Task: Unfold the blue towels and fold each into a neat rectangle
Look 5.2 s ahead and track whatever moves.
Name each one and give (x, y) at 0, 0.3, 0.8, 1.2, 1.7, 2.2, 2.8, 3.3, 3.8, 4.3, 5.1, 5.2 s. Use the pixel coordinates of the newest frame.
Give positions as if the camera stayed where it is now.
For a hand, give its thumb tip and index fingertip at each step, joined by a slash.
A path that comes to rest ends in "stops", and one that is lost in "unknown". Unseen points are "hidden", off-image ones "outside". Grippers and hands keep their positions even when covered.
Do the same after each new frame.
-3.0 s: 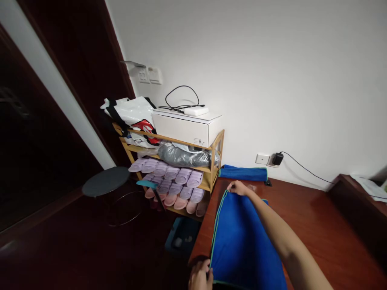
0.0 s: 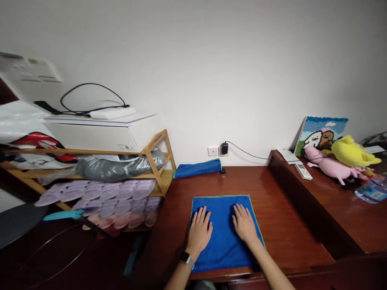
left hand: (211, 221)/(212, 210) (212, 208)/(210, 198) (220, 221)/(221, 209) (203, 224)/(202, 212) (205, 245)/(203, 228) (220, 243)/(222, 228) (203, 245)/(199, 228) stops
right hand: (233, 216)/(233, 206) (230, 205)/(231, 196) (231, 214)/(233, 204) (246, 219)/(247, 209) (247, 239)/(248, 225) (223, 240)/(224, 225) (248, 241)/(250, 226) stops

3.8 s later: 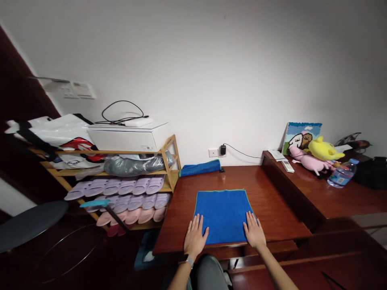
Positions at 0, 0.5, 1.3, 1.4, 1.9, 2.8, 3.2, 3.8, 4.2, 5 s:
left hand: (207, 227)/(203, 216) (207, 227)/(203, 215) (207, 227)/(202, 215) (207, 227)/(203, 215) (215, 213)/(215, 205) (204, 199)/(202, 191) (215, 203)/(215, 194) (218, 209)/(219, 200) (205, 207)/(202, 200) (218, 222)/(218, 212)
right hand: (244, 223)/(246, 213) (244, 223)/(245, 213) (244, 223)/(246, 213) (244, 223)/(245, 213) (234, 208)/(235, 200) (240, 197)/(242, 191) (228, 199)/(229, 192) (223, 206)/(224, 199) (242, 206)/(244, 198) (224, 218)/(225, 209)

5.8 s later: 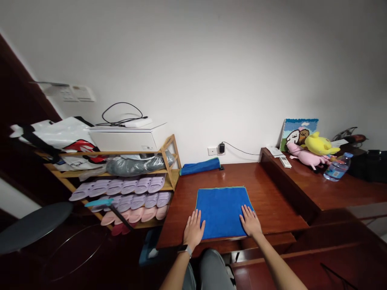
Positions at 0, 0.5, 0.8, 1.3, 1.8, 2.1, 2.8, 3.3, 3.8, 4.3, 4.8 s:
left hand: (203, 221)/(201, 210) (204, 220)/(202, 210) (220, 215)/(221, 205) (208, 216)/(204, 207) (209, 212)/(206, 203) (219, 199)/(219, 191) (205, 195)/(203, 188) (218, 214)/(216, 204) (211, 215)/(208, 205) stops
right hand: (241, 216)/(243, 206) (242, 215)/(245, 206) (225, 212)/(226, 204) (240, 212)/(242, 203) (238, 207)/(241, 200) (222, 196)/(222, 190) (241, 191)/(243, 186) (224, 213)/(227, 204) unknown

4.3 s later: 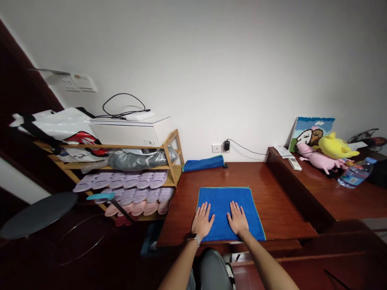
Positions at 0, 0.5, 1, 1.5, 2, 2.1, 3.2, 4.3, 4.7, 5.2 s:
left hand: (213, 215)/(210, 204) (213, 215)/(210, 204) (214, 212)/(212, 202) (216, 196)/(214, 188) (207, 193)/(204, 187) (206, 196)/(204, 188) (214, 221)/(215, 210) (208, 222)/(206, 210) (209, 216)/(209, 205) (221, 197)/(222, 189)

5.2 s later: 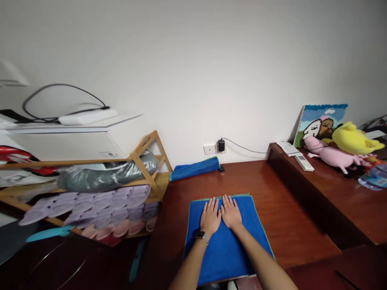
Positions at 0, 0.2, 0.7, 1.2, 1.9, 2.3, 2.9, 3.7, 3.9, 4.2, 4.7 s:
left hand: (219, 209)/(219, 199) (214, 208)/(211, 198) (208, 206)/(205, 196) (215, 224)/(213, 211) (216, 241)/(214, 225) (216, 214)/(216, 203) (199, 210)/(196, 200) (214, 213)/(216, 202) (208, 213)/(207, 202) (199, 211)/(197, 200) (219, 230)/(222, 216)
right hand: (221, 206)/(222, 196) (226, 205)/(227, 195) (239, 202)/(240, 193) (232, 221)/(232, 207) (230, 238)/(231, 222) (221, 209)/(222, 199) (241, 202)/(242, 193) (216, 212)/(215, 202) (228, 207)/(229, 198) (240, 204)/(242, 195) (220, 226)/(219, 214)

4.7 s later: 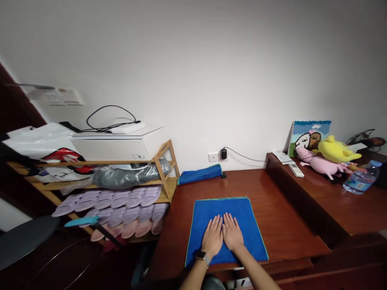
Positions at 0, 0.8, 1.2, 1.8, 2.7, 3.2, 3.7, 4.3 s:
left hand: (221, 230)/(224, 217) (216, 237)/(216, 224) (214, 242)/(214, 228) (208, 244)/(204, 230) (222, 220)/(222, 209) (209, 211)/(206, 201) (222, 235)/(222, 221) (203, 242)/(198, 229)
right hand: (222, 225)/(222, 215) (232, 232)/(231, 220) (237, 238)/(236, 225) (246, 237)/(248, 224) (231, 215)/(231, 206) (240, 206)/(242, 198) (226, 230)/(227, 219) (248, 232)/(251, 221)

